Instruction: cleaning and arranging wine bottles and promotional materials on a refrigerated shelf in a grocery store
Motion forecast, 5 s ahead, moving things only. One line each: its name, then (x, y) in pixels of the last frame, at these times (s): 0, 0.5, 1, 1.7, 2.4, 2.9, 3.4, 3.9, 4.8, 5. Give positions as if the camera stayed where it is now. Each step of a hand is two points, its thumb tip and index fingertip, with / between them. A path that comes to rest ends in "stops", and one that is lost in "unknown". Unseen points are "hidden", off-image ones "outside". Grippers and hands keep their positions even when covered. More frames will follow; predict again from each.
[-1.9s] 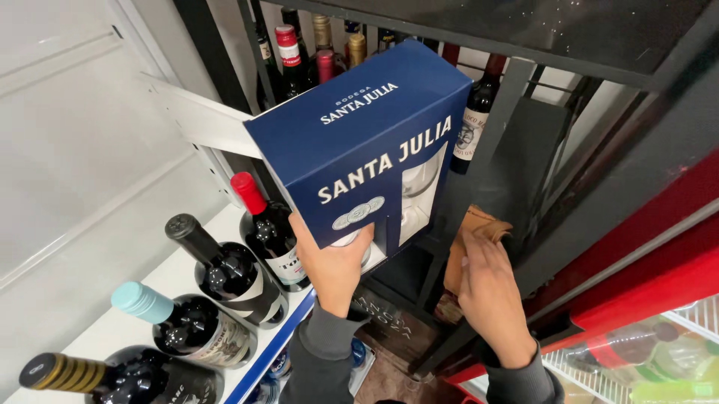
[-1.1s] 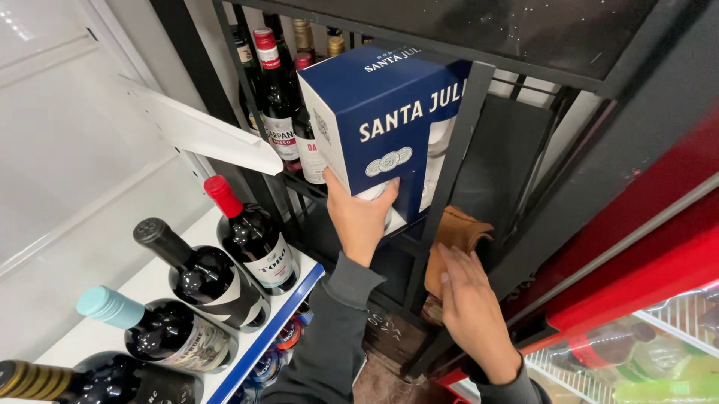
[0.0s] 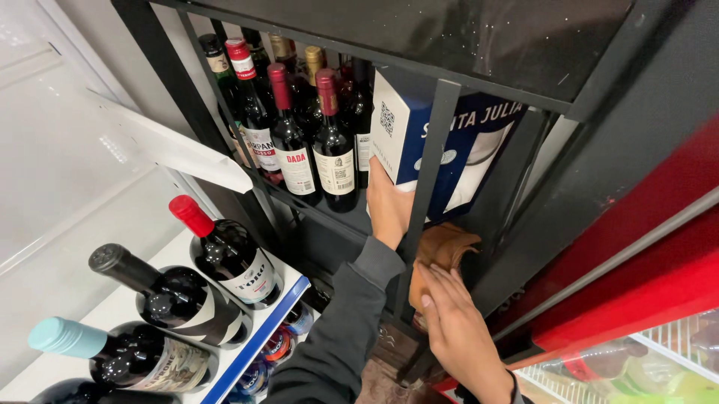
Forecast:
blue Santa Julia gift box: (440, 144) (435, 146) (417, 160) stops
left hand: (430, 171)/(393, 158) (422, 184)/(385, 171) (362, 249)/(369, 251) outside outside unknown
right hand: (422, 297)/(419, 264) (413, 300)/(417, 264) (434, 346)/(436, 315) outside unknown

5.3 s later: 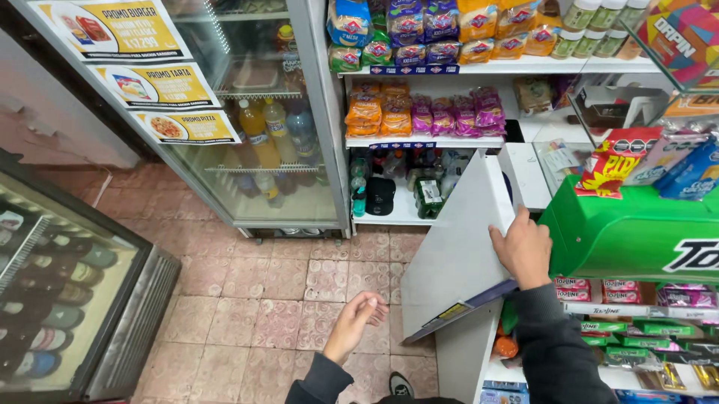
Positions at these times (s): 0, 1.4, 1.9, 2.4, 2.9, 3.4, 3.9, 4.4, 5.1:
white shelf panel with blue edge strip: (461, 252) (223, 263) (147, 354) outside outside outside outside outside outside
left hand: (375, 301)/(385, 305) outside outside outside outside outside outside outside outside

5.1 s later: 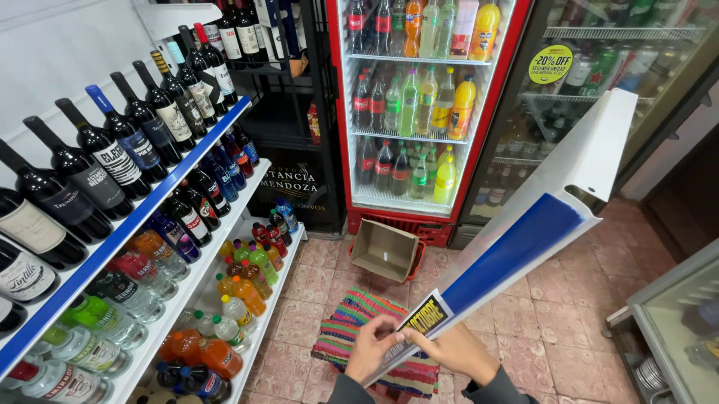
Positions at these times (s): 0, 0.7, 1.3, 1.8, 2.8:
white shelf panel with blue edge strip: (506, 241) (512, 264) (513, 270) (476, 249) (269, 264)
left hand: (407, 334)/(400, 333) (379, 344)/(390, 354) (376, 313)/(381, 312) (310, 292)/(308, 293) (181, 295)/(101, 316)
right hand: (407, 333)/(414, 340) (417, 316)/(424, 328) (524, 255)/(529, 268) (533, 226)/(534, 223) (410, 209)/(403, 208)

